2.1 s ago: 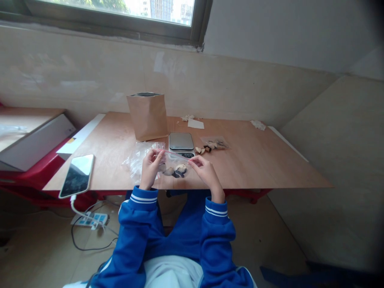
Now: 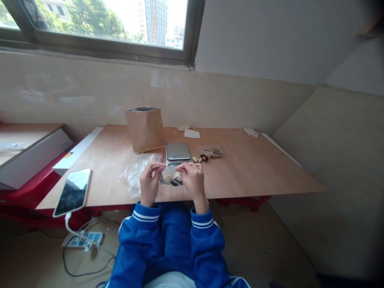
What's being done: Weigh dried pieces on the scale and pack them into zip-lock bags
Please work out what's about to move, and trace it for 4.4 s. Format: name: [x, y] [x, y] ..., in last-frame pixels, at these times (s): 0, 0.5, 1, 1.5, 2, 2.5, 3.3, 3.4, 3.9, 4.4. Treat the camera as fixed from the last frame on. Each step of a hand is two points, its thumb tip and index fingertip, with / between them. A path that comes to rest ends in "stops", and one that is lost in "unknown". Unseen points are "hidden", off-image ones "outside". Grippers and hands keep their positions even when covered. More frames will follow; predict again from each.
clear zip-lock bag of dried pieces: [172, 176] [173, 175] [173, 174] [205, 160] [213, 158] [222, 158] stops
bunch of dried pieces: [200, 158] [200, 158] [200, 158] [200, 158] [200, 158] [200, 158] [187, 146] [180, 145] [180, 146] [183, 145]
left hand: [163, 167]/[164, 167] [160, 165]/[159, 165] [151, 164]/[156, 171] [151, 162]/[158, 167] [143, 161]/[148, 166] [141, 162]/[146, 168] [145, 161]/[150, 167] [144, 162]/[148, 167] [144, 162]/[149, 168] [142, 157]/[148, 162]
right hand: [179, 166]/[176, 171] [185, 166]/[181, 169] [190, 164]/[185, 166] [226, 147]/[218, 153] [231, 146]/[229, 147] [214, 152]/[216, 150] [186, 148]/[186, 151] [179, 147]/[181, 150] [182, 142]/[181, 142] [202, 152]/[199, 149]

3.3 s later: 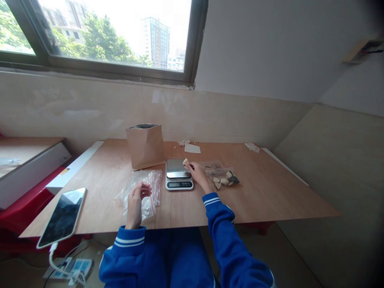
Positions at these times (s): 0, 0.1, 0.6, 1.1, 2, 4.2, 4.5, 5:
brown paper pouch: [146, 146] [146, 146] [146, 146] [146, 146] [146, 146] [154, 162] [155, 161] [152, 154]
left hand: [143, 182]/[148, 187] [142, 182]/[147, 188] [142, 182]/[147, 188] [140, 177]/[146, 182] [141, 113]/[138, 96] [147, 162]/[148, 159] [147, 155]/[147, 154] [145, 148]/[145, 147]
right hand: [187, 164]/[187, 167] [179, 163]/[181, 166] [183, 158]/[181, 157] [203, 169]/[200, 165] [198, 167]/[193, 163] [153, 172]/[144, 166] [171, 170]/[168, 162] [172, 167]/[170, 161]

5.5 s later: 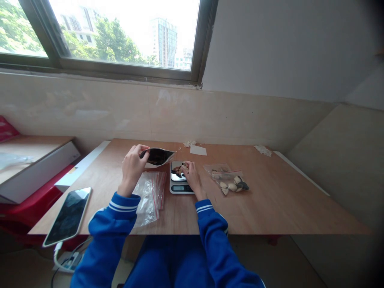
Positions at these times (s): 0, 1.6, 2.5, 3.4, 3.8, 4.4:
brown paper pouch: [156, 156] [156, 166] [156, 165] [155, 164] [153, 165] [155, 160]
left hand: [148, 152]/[148, 150] [149, 173]/[152, 171] [147, 162]/[148, 160] [147, 166]/[149, 163] [146, 170]/[148, 168] [143, 157]/[144, 155]
right hand: [183, 167]/[184, 164] [153, 175]/[147, 170] [181, 177]/[176, 175] [158, 180]/[149, 173] [151, 170]/[150, 164] [148, 170]/[143, 165]

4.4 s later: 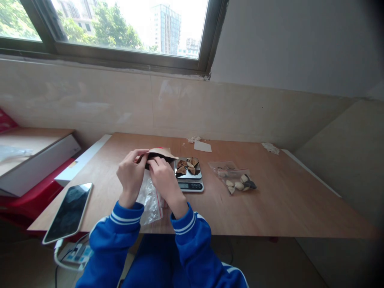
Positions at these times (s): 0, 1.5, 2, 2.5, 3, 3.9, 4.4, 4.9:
brown paper pouch: [158, 156] [152, 139] stops
clear zip-lock bag with red strip: hidden [156, 180] [156, 175] [162, 179] [164, 179] [162, 180] [169, 188] [167, 185]
handful of dried pieces: [181, 168] [181, 168] [181, 168] [181, 168] [181, 168] [183, 164] [172, 165] [164, 178]
left hand: [147, 154]/[147, 151] [162, 187]/[163, 192] [152, 173]/[152, 185] [159, 173]/[158, 185] [159, 173]/[159, 185] [158, 177]/[161, 187] [165, 179]/[169, 173] [159, 177]/[164, 178]
right hand: [151, 167]/[146, 161] [162, 186]/[162, 187] [193, 169]/[191, 168] [194, 171]/[194, 168] [182, 158]/[179, 156] [177, 163]/[178, 165] [163, 166]/[168, 173] [163, 174]/[157, 164]

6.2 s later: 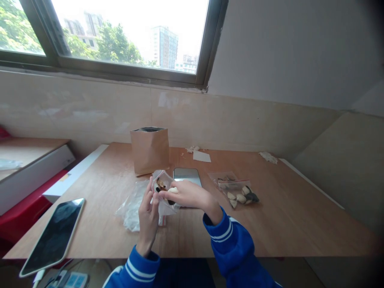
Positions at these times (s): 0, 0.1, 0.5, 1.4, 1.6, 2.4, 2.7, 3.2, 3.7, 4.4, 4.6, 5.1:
clear zip-lock bag with red strip: [163, 190] [163, 190] [163, 192] [168, 191] [175, 198] [180, 208] [181, 209] [182, 212] [183, 212] stops
left hand: [158, 193]/[160, 183] [157, 194]/[157, 182] [154, 192]/[152, 180] [158, 192]/[163, 196] [154, 194]/[156, 192] [163, 198]/[165, 200] [162, 196]/[166, 198] [166, 198]/[166, 200] [166, 199]/[166, 200] [172, 202]/[172, 203] stops
right hand: [159, 193]/[172, 201] [158, 193]/[173, 205] [164, 192]/[172, 208] [171, 199]/[177, 178] [186, 189]/[179, 178] [199, 194]/[187, 191] [203, 196]/[191, 200] [202, 200]/[199, 202] [207, 201]/[200, 202] stops

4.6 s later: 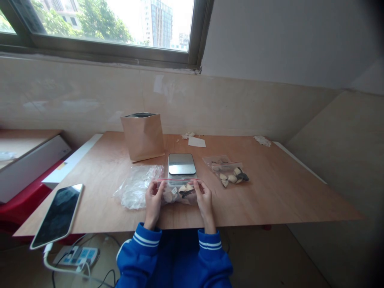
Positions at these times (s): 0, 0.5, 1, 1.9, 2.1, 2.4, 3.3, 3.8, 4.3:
clear zip-lock bag with red strip: [179, 191] [179, 191] [179, 192] [177, 196] [176, 197] [176, 196] [178, 194] [178, 195] [233, 181]
left hand: [165, 182]/[165, 185] [165, 183]/[165, 184] [168, 185]/[168, 183] [174, 193]/[176, 194] [173, 192]/[175, 192] [170, 191]/[172, 191] [161, 187]/[164, 187] [156, 186]/[161, 190] [152, 139]/[150, 126]
right hand: [195, 181]/[191, 183] [197, 181]/[193, 183] [191, 184]/[190, 184] [184, 187]/[177, 193] [183, 186]/[176, 191] [183, 186]/[180, 190] [190, 185]/[186, 188] [197, 183]/[193, 186] [252, 165]/[246, 171]

